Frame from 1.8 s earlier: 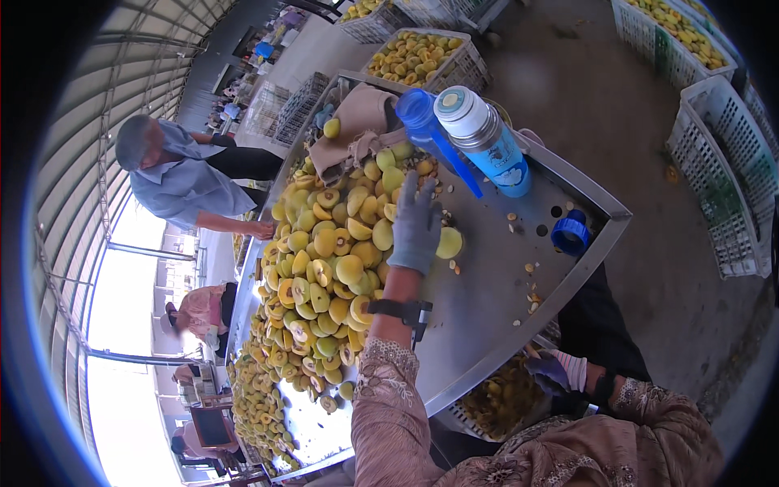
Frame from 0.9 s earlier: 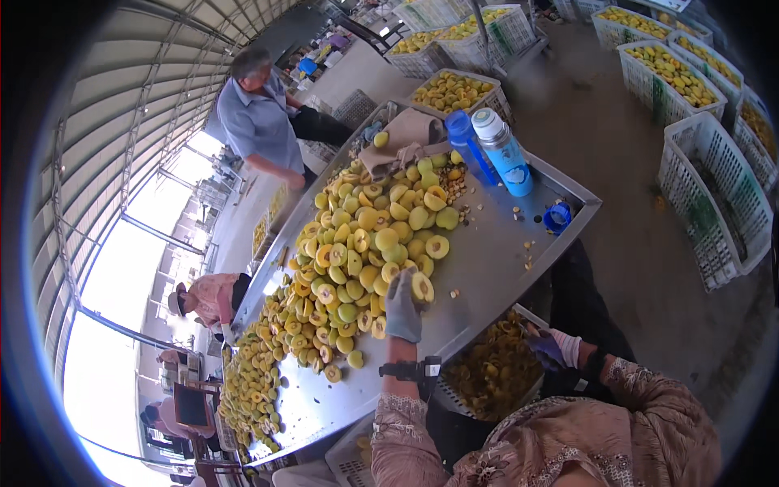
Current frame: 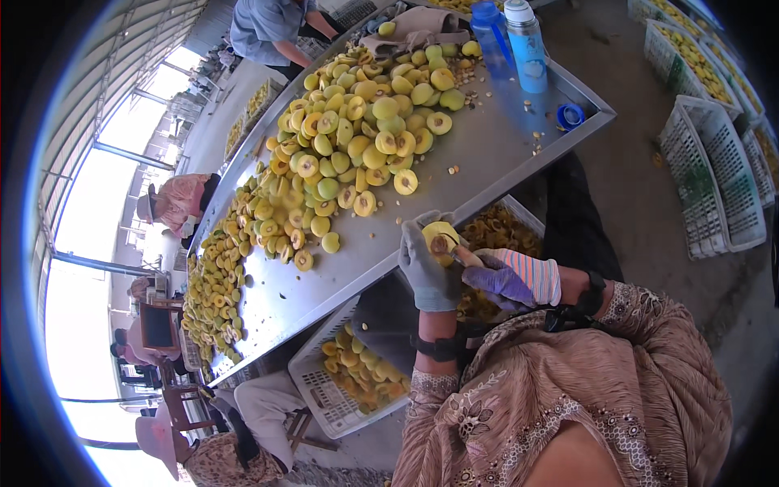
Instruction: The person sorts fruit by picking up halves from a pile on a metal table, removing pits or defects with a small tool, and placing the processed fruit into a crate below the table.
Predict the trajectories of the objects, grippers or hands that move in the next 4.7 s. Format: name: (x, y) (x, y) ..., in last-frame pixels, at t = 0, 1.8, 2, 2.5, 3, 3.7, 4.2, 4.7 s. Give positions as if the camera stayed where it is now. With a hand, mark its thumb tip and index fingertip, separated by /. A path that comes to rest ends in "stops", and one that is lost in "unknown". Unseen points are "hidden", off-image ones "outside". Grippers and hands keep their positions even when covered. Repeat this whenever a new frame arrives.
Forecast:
small pitting knife: (464, 253) (476, 270) (481, 275) (483, 272) (497, 263) (509, 244) (458, 254) (464, 265)
yellow peach half: (441, 239) (452, 253) (463, 256) (370, 274) hidden hidden hidden hidden
yellow peach half: hidden hidden hidden hidden hidden (399, 195) (429, 241) (443, 248)
left hand: (420, 224)/(439, 218) (433, 242)/(440, 234) (444, 231)/(469, 235) (343, 269)/(362, 254) (346, 239)/(327, 231) (405, 193)/(403, 189) (397, 230)/(428, 217) (414, 238)/(431, 225)
right hand: (464, 276)/(470, 282) (478, 289)/(481, 302) (485, 292)/(497, 309) (493, 290)/(504, 305) (496, 277)/(504, 289) (504, 255)/(515, 275) (463, 272)/(471, 287) (467, 279)/(484, 299)

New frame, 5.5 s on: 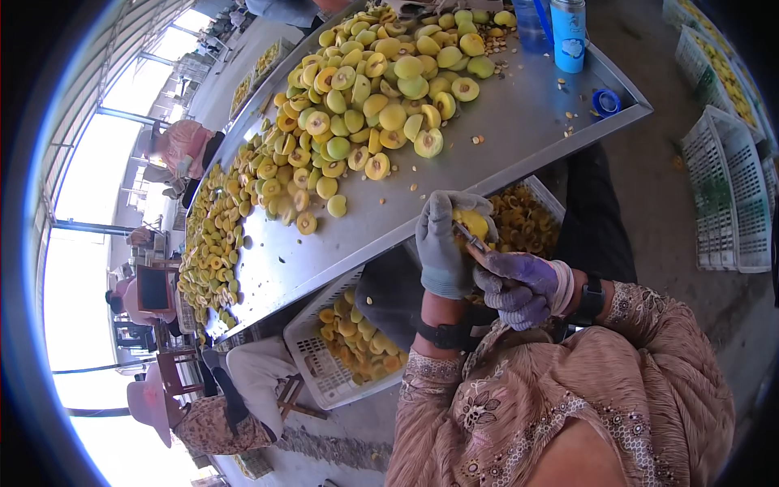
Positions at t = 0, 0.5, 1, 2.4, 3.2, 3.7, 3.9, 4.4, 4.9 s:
small pitting knife: (473, 245) (473, 252) (508, 237) (444, 257) (465, 271) (467, 284) (460, 284) (526, 252) (529, 252)
yellow-green peach half: (336, 206) (336, 206) (336, 206) (419, 250) (445, 260) (465, 271) (435, 260) hidden hidden
left hand: (435, 197)/(469, 209) (420, 208)/(454, 207) (321, 295)/(296, 291) (391, 244)/(417, 227) (407, 241)/(458, 239) (441, 241)/(473, 248) (401, 249)/(428, 240) (311, 283)/(289, 278) (326, 220)/(308, 214)
right hand: (492, 254)/(509, 286) (493, 260)/(504, 289) (511, 250)/(526, 259) (446, 275)/(458, 289) (477, 287)/(487, 300) (475, 310)/(487, 319) (475, 303)/(481, 310) (521, 269)/(528, 271) (524, 263)/(528, 271)

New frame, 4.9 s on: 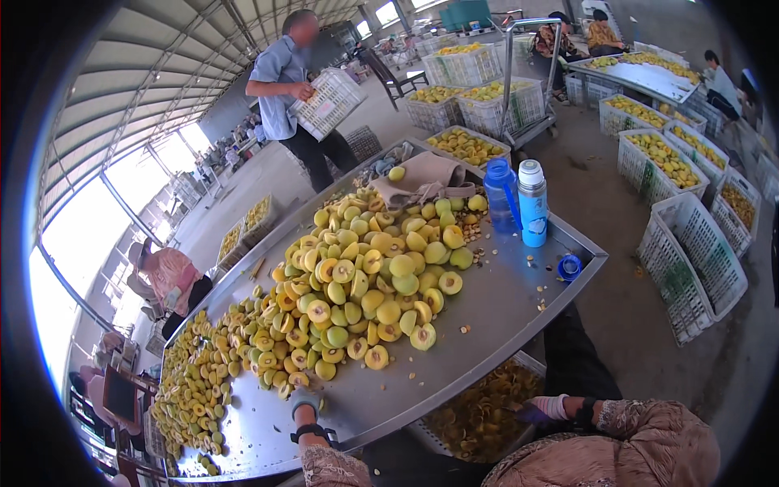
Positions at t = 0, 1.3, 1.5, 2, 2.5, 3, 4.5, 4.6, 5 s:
small pitting knife: (517, 408) (492, 402) (503, 399) (495, 407) (496, 419) (494, 416) (476, 448) (481, 425) (513, 413)
yellow peach half: hidden (449, 399) (463, 393) (482, 400) (487, 409) (484, 407) (438, 422) (404, 440) hidden
left hand: (319, 395)/(301, 387) (445, 388)/(436, 379) (462, 382)/(457, 373) (459, 391)/(470, 380) (456, 383)/(480, 390) (460, 398)/(478, 386) (409, 409)/(429, 405) (374, 431)/(391, 424) (320, 457)/(304, 456)
right hand: (514, 418)/(519, 424) (503, 415)/(502, 422) (509, 414)/(513, 422) (504, 420)/(500, 425) (498, 438)/(494, 440) (494, 427)/(500, 433) (490, 459)/(485, 465) (490, 441)/(479, 444) (506, 426)/(516, 424)

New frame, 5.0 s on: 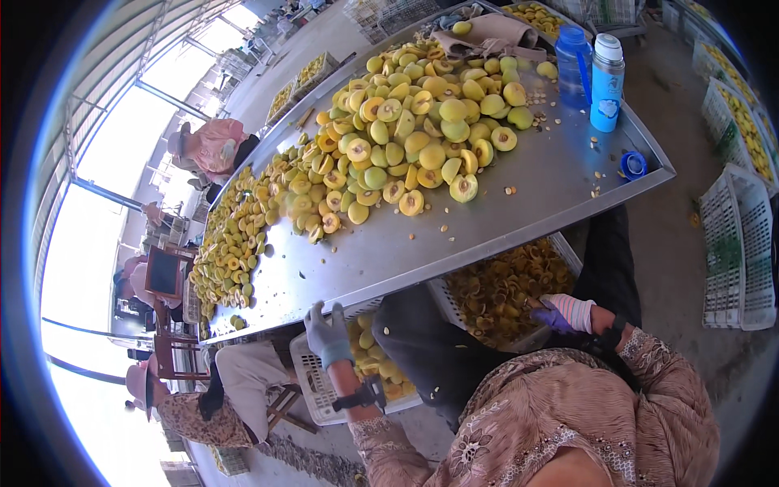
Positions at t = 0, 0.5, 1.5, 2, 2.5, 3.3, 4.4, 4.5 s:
small pitting knife: (539, 304) (545, 303) (494, 287) (496, 310) (490, 309) (547, 307) (477, 285) (478, 286)
yellow peach half: (411, 203) (415, 202) (471, 280) (482, 296) (476, 298) hidden hidden hidden
yellow peach half: (358, 212) (358, 212) (358, 212) (358, 212) (358, 212) (358, 212) (451, 276) (452, 278)
left hand: (336, 306)/(321, 304) (414, 204)/(402, 192) (456, 265)/(462, 251) (454, 259)/(480, 274) (445, 272)/(479, 271) (337, 249)/(318, 239) (438, 265)/(445, 250) (454, 270)/(448, 252)
right hand: (528, 316)/(538, 319) (537, 319)/(534, 310) (493, 305)/(498, 316) (488, 321)/(494, 335) (495, 324)/(506, 340) (540, 321)/(538, 313) (477, 300)/(485, 317) (476, 302)/(485, 318)

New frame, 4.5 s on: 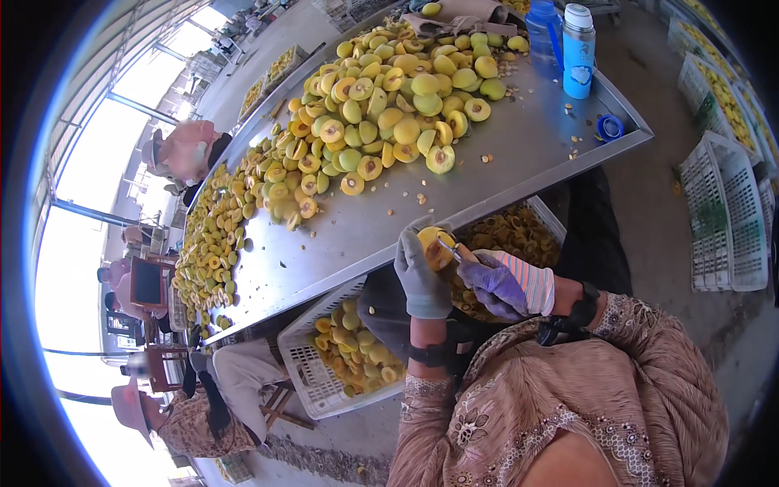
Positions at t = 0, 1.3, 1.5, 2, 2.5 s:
small pitting knife: (461, 252) (467, 262) (481, 274) (526, 270) (534, 265)
yellow peach half: (435, 247) (462, 240) (408, 243) hidden hidden
left hand: (436, 237)/(428, 221) (426, 222)/(460, 208) (373, 242)/(400, 225) (319, 272)/(303, 269) (364, 187)/(346, 180)
right hand: (461, 268)/(471, 284) (481, 270)/(501, 294) (488, 287)/(502, 302) (524, 284)/(526, 273) (526, 279)/(531, 272)

